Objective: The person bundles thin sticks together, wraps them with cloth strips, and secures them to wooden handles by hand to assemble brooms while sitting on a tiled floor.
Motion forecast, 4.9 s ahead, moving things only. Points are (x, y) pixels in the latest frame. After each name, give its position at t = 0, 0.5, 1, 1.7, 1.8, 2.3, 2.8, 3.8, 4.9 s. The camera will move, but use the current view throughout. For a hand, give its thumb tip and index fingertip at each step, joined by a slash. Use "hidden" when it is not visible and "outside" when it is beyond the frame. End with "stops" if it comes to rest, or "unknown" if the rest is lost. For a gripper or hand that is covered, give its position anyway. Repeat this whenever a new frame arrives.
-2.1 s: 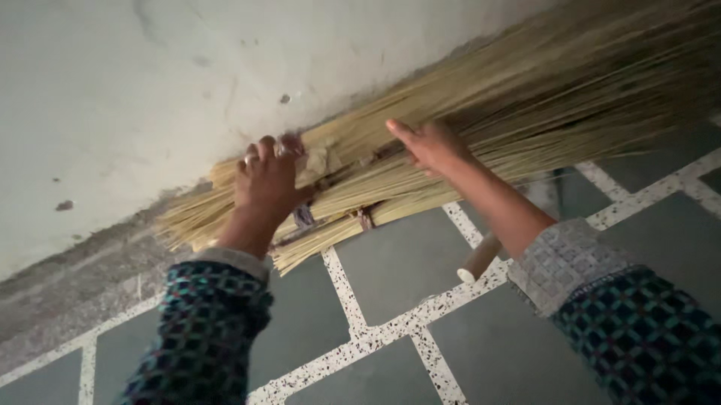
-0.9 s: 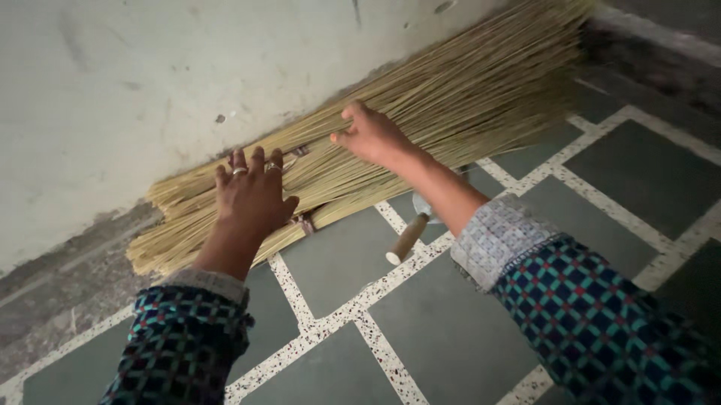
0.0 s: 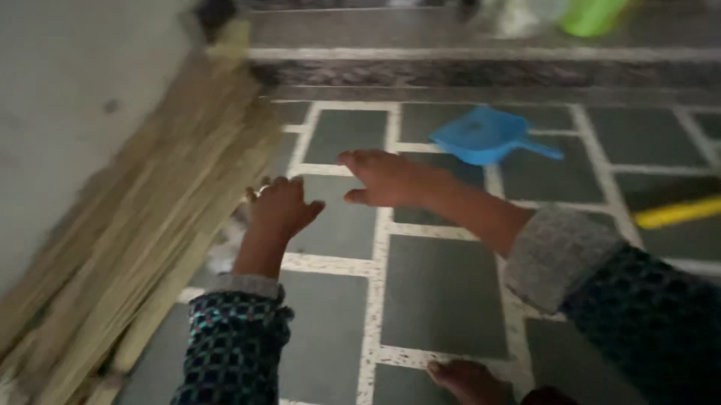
stick bundle wrapped in pink checked cloth: hidden hidden outside outside outside outside outside (718, 249) (566, 130)
left hand: (322, 209)/(297, 187) (542, 188)/(529, 171) (582, 185)/(564, 182) outside outside outside (708, 379)/(719, 345) (538, 251)/(548, 222) (410, 208)/(416, 172)
right hand: (348, 202)/(341, 163) (570, 200)/(545, 164) (622, 218)/(591, 171) outside outside outside outside (693, 227)/(680, 234) (544, 114)/(528, 123)

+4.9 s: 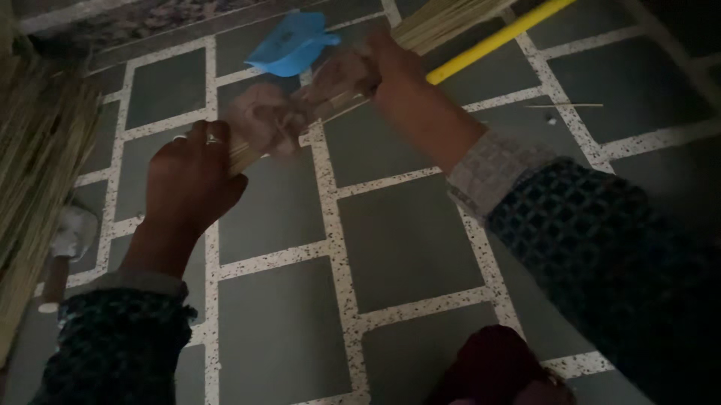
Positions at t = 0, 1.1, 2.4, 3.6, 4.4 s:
stick bundle wrapped in pink checked cloth: (392, 49) outside outside outside outside
left hand: (230, 178)/(220, 133) outside unknown
right hand: (377, 32)/(369, 46) outside outside outside outside

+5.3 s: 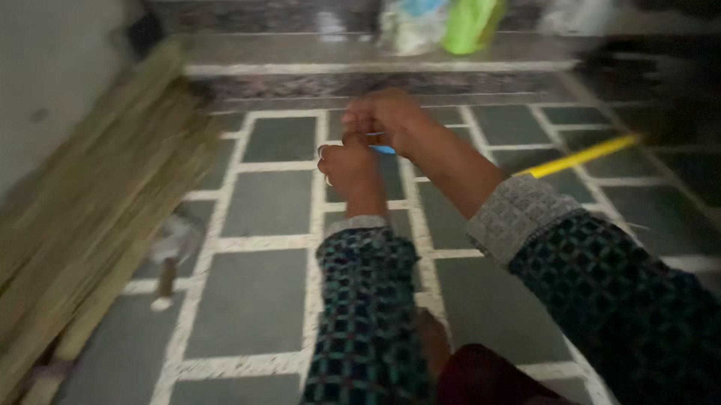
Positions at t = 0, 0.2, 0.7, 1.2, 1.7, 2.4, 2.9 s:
left hand: (350, 135)/(332, 152) (422, 125)/(398, 130) (543, 146)/(537, 138) outside (720, 337)/(710, 325) outside/(709, 309) (710, 257)/(704, 246)
right hand: (355, 107)/(354, 113) (430, 101)/(428, 104) (538, 128)/(534, 145) outside outside outside outside/(706, 248)

